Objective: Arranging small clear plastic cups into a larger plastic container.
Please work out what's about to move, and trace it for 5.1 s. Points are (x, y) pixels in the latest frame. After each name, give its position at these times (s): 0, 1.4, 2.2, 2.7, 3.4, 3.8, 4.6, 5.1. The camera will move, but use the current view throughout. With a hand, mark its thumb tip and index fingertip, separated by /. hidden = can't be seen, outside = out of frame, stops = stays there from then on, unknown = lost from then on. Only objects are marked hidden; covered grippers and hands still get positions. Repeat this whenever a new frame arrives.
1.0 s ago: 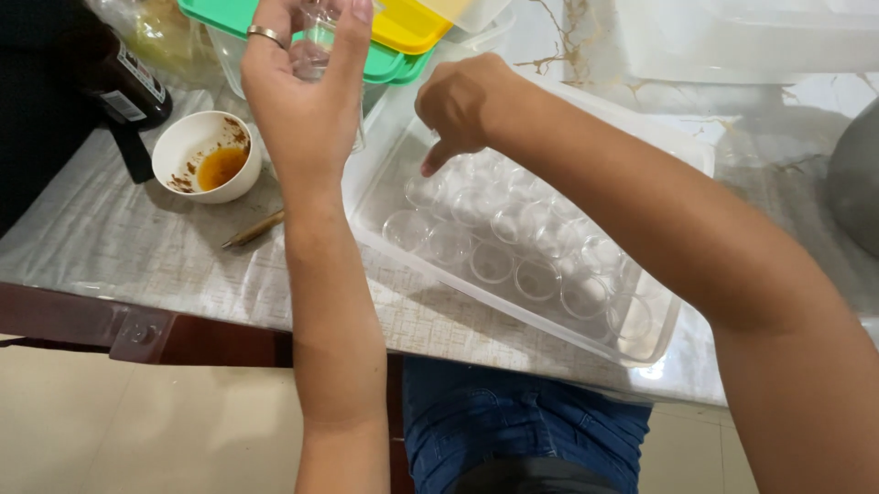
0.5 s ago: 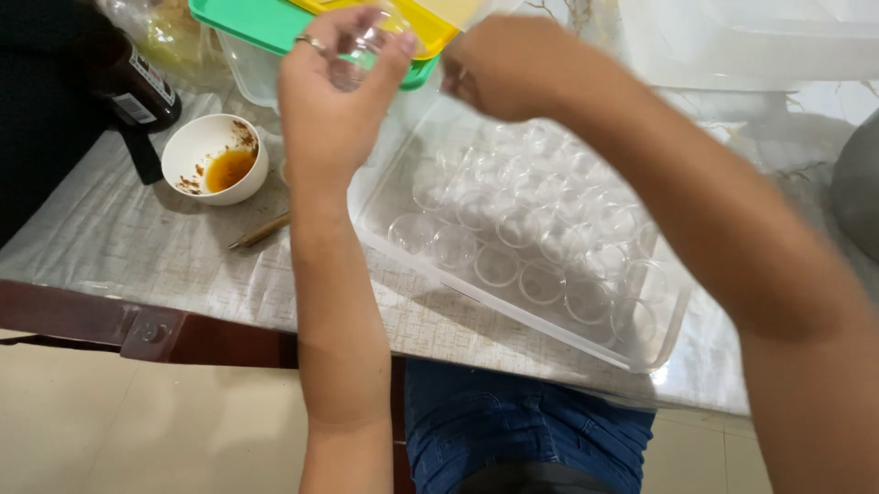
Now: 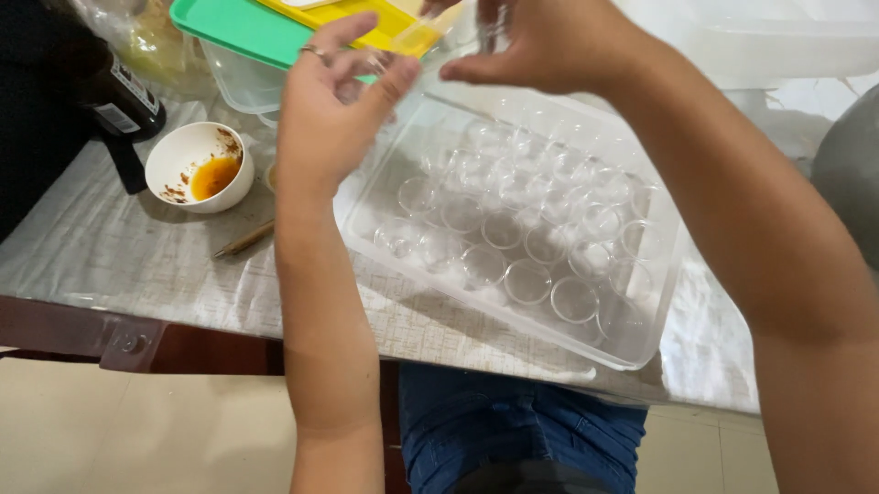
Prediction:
stack of small clear plastic cups: (365, 75) (404, 88) (377, 99) (402, 114) (418, 151) (413, 107) (420, 120) (398, 146)
small clear plastic cup: hidden hidden hidden hidden hidden (340, 162) (364, 180) (370, 205)
small clear plastic cup: (475, 30) (440, 154) (440, 154) (440, 154) hidden hidden hidden hidden
small clear plastic cup: hidden (466, 53) (479, 93) (464, 125) hidden hidden hidden hidden
left hand: (407, 65)/(378, 29) (448, 70)/(432, 58) (418, 71)/(405, 65) (436, 92)/(431, 96) (413, 60)/(394, 28) (360, 71)/(333, 58) (370, 207)/(370, 157) (367, 220)/(366, 200)
right hand: (447, 80)/(434, 11) (442, 86)/(451, 63) (476, 80)/(477, 62) (479, 88)/(492, 73) (444, 182)/(423, 111) (422, 141)/(411, 82) (429, 152)/(397, 98) (403, 179)/(386, 126)

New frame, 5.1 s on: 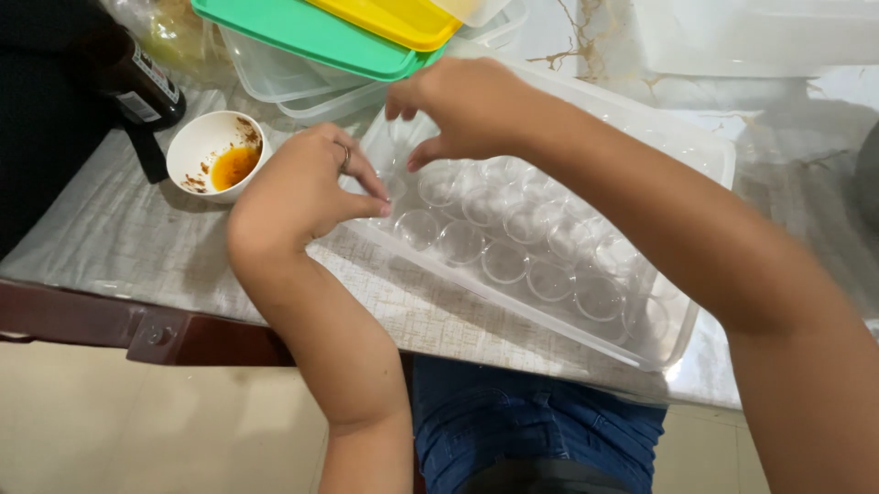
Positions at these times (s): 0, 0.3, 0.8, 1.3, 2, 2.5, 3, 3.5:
stack of small clear plastic cups: (409, 134) (404, 155) (404, 158) (406, 157) (403, 92) (598, 216) (598, 263) (580, 210)
small clear plastic cup: (380, 195) (379, 209) stops
left hand: (378, 210)/(377, 190) (372, 212)/(381, 205) (393, 219)/(362, 213) (381, 206)/(384, 215) (434, 125)/(414, 111) (618, 244)/(541, 194) (637, 277)/(550, 228) (598, 201)/(537, 207)
right hand: (415, 168)/(397, 114) (414, 193)/(401, 140) (408, 173)/(404, 148) (415, 171)/(405, 140) (423, 100)/(396, 54) (581, 232)/(602, 165) (650, 296)/(622, 279) (639, 219)/(605, 252)

